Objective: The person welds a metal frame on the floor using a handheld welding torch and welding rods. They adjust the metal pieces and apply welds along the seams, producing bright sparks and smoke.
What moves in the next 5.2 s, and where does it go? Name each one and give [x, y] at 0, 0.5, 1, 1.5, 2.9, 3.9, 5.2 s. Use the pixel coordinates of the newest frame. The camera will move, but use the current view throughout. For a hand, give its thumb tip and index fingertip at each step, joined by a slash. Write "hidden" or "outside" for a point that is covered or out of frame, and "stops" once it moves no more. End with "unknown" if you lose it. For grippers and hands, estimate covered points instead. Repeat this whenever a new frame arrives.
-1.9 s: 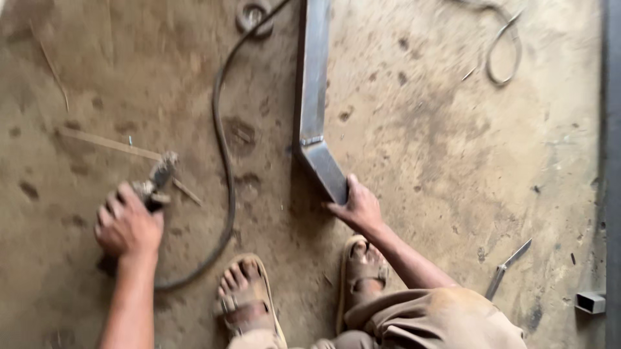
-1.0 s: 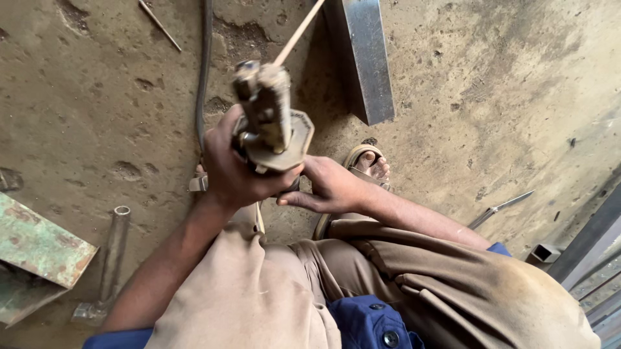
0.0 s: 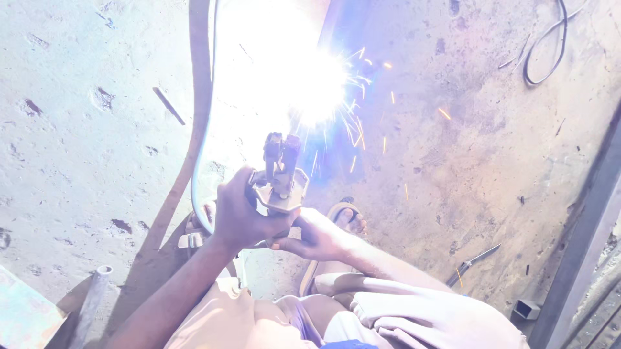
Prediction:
welding electrode holder with rod: [281, 184] [284, 186] [283, 187] [285, 184] [257, 179] [113, 101] [113, 101]
bent steel channel: [335, 82] [335, 82] [335, 82] [335, 82] [335, 82] [386, 53] [398, 52]
left hand: [297, 210]/[271, 184] [297, 212]/[267, 188] [299, 213]/[265, 185] [298, 212]/[267, 185] [279, 205]/[253, 176] [339, 174]/[358, 157] [365, 171]/[363, 166]
right hand: [275, 249]/[271, 235] [274, 251]/[270, 239] [275, 250]/[274, 229] [275, 249]/[273, 241] [279, 239]/[273, 221] [328, 179]/[361, 155] [354, 177]/[361, 173]

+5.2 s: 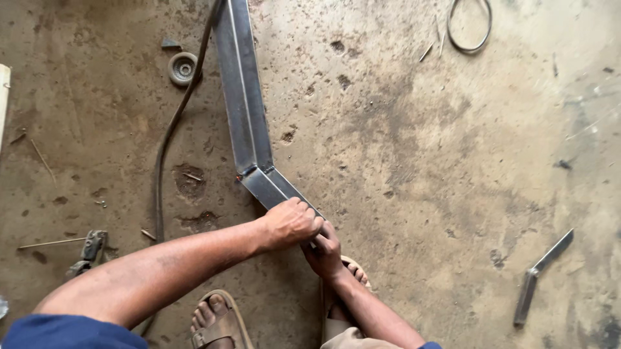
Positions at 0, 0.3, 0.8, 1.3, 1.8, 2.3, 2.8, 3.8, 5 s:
bent steel channel: [250, 136] [278, 125] [291, 120] [314, 177] [298, 146] [355, 131] [282, 166] [293, 202] [294, 202]
left hand: [310, 227]/[308, 223] [338, 222]/[337, 217] [329, 229]/[332, 224] [319, 230]/[326, 225] [326, 230]/[325, 228] [383, 215]/[384, 211] [282, 243]/[285, 239] [203, 282]/[193, 278] [270, 243]/[280, 253]
right hand: [302, 238]/[304, 232] [337, 231]/[340, 229] [342, 236]/[341, 228] [337, 242]/[338, 234] [356, 209]/[359, 198] [414, 187]/[416, 179] [317, 230]/[316, 224] [327, 195]/[326, 184] [317, 225]/[330, 236]

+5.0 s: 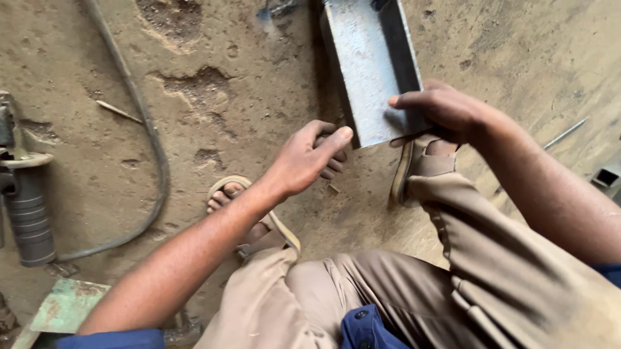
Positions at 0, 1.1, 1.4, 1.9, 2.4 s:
bent steel channel: [372, 68] [367, 68] [366, 69] [369, 74] [413, 61]
left hand: [343, 132]/[338, 139] [343, 104]/[311, 110] [342, 104]/[312, 105] [345, 112]/[332, 119] [450, 116]/[379, 106]
right hand: [391, 104]/[394, 117] [409, 81]/[366, 91] [422, 71]/[361, 89] [400, 107]/[375, 92] [449, 86]/[405, 86]

